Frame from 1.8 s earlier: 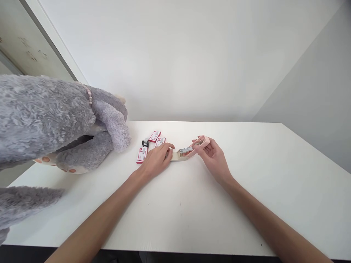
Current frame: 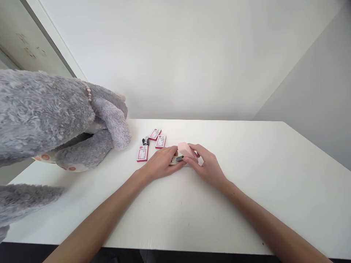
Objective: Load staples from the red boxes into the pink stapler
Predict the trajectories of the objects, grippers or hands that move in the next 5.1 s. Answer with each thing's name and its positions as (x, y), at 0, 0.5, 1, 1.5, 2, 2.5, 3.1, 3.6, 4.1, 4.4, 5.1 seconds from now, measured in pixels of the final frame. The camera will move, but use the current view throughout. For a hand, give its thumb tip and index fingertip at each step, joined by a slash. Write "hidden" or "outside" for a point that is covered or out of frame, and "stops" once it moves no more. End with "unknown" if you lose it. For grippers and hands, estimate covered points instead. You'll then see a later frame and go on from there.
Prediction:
pink stapler: (186, 153) (185, 153) (185, 153) (185, 153) (193, 149) stops
red and white staple box: (161, 142) (161, 142) (161, 142) (161, 142) hidden hidden (177, 151) (182, 153) stops
red and white staple box: (155, 134) (155, 134) (155, 134) (155, 134) (155, 134) (155, 134) (155, 134) (155, 134) (160, 134) (164, 136) (165, 139)
left hand: (187, 162)/(180, 160) (188, 167)/(182, 146) (187, 166)/(179, 142) (187, 164)/(178, 142) (182, 159)/(176, 140) (176, 154)/(174, 139) (181, 158)/(181, 147) (179, 153)/(178, 144) (171, 148)/(167, 136) (171, 149)/(171, 140) (171, 150)/(171, 140)
right hand: (186, 157)/(185, 150) (186, 158)/(184, 151) (186, 158)/(185, 150) (185, 157)/(186, 152) (190, 152)/(196, 152) (192, 152)/(193, 146) (192, 151)/(195, 140) stops

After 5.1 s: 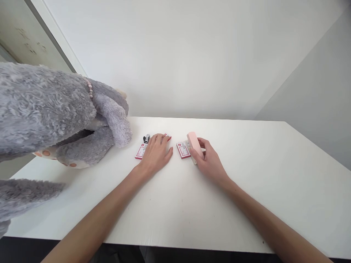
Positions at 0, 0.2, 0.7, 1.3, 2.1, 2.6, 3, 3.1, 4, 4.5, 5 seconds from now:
red and white staple box: (166, 137) (166, 137) (167, 139) (170, 142) (178, 144) (182, 148) (183, 151) stops
left hand: (171, 148)/(172, 138) (171, 148)/(172, 138) (170, 147)/(171, 139) (172, 148)/(172, 138) (181, 151)/(177, 136) (185, 157)/(182, 142) (186, 161)/(183, 142) (187, 162)/(184, 143) (167, 142)/(167, 144) (167, 141)/(166, 143) (165, 140)/(161, 145)

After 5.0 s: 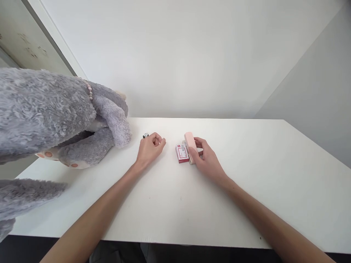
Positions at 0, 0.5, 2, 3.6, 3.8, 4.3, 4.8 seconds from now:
red and white staple box: hidden hidden (164, 152) (159, 150) (163, 152) (165, 144) (170, 145)
left hand: (164, 140)/(160, 145) (167, 142)/(162, 148) (167, 135)/(162, 143) (163, 137)/(160, 148) (171, 135)/(166, 147) (167, 133)/(166, 137) (171, 137)/(173, 136)

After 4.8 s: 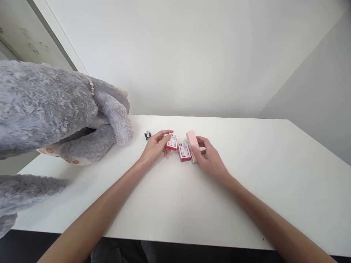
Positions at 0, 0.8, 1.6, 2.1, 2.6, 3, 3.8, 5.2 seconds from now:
red and white staple box: (172, 142) (185, 150) (184, 149) (184, 150) (261, 149) stops
black binder clips: (148, 135) (148, 135) (148, 135) (148, 135) hidden hidden (176, 140) hidden
left hand: (173, 135)/(175, 134) (184, 144)/(183, 144) (190, 159)/(186, 144) (189, 160)/(186, 144) (163, 140)/(154, 126) (168, 146)/(166, 128) (173, 143)/(173, 133) (154, 136)/(154, 127)
right hand: (193, 146)/(193, 139) (192, 146)/(193, 140) (192, 146)/(194, 140) (193, 145)/(195, 139) (194, 145)/(194, 140) (194, 145)/(194, 140) (193, 145)/(194, 140) (166, 154)/(165, 151)

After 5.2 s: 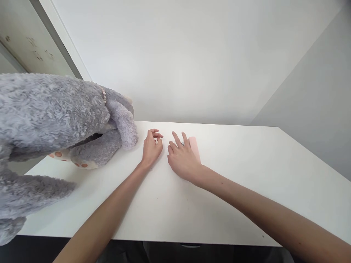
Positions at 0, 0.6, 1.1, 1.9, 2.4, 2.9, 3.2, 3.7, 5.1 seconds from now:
pink stapler: (195, 148) (205, 149) (235, 145) (263, 149) stops
left hand: (159, 141)/(159, 132) (158, 140)/(157, 133) (151, 137)/(150, 132) (154, 137)/(152, 134) (156, 137)/(144, 142) (155, 142)/(145, 143) (155, 142)/(145, 144) (152, 139)/(142, 141) (157, 137)/(148, 136)
right hand: (171, 158)/(169, 155) (190, 165)/(190, 158) (209, 155)/(202, 147) (224, 155)/(215, 149) (198, 154)/(196, 143) (197, 152)/(195, 142) (196, 153)/(194, 142) (196, 149)/(194, 140) (200, 147)/(193, 141)

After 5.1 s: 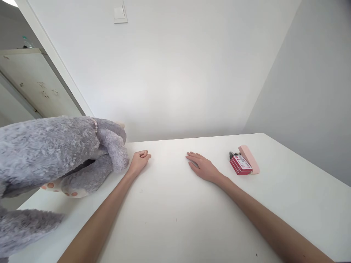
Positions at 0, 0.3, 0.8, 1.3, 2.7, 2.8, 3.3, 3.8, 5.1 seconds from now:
pink stapler: (250, 159) (250, 159) (250, 159) (250, 159) (250, 159) (250, 159) (250, 159) (250, 159) (226, 152)
red and white staple box: (239, 170) (239, 170) (239, 170) (239, 170) (239, 170) (239, 170) (239, 170) hidden (224, 170)
red and white staple box: (240, 167) (240, 167) (240, 167) (240, 167) (240, 167) (240, 167) (240, 167) hidden (225, 167)
red and white staple box: (242, 163) (242, 163) (242, 163) (242, 163) (242, 163) (242, 163) (242, 163) (242, 163) (228, 163)
black binder clips: (233, 155) (233, 155) (233, 155) (233, 155) (233, 155) (233, 155) hidden hidden (217, 157)
left hand: (150, 158)/(141, 158) (150, 158)/(142, 158) (152, 161)/(144, 161) (154, 161)/(145, 159) (153, 167)/(149, 165) stops
right hand: (190, 163)/(185, 157) (190, 164)/(185, 159) (190, 165)/(184, 159) (190, 164)/(184, 159) (192, 167)/(185, 161) (194, 165)/(186, 159) (221, 145)/(220, 136) (224, 147)/(225, 140) (225, 139)/(221, 146)

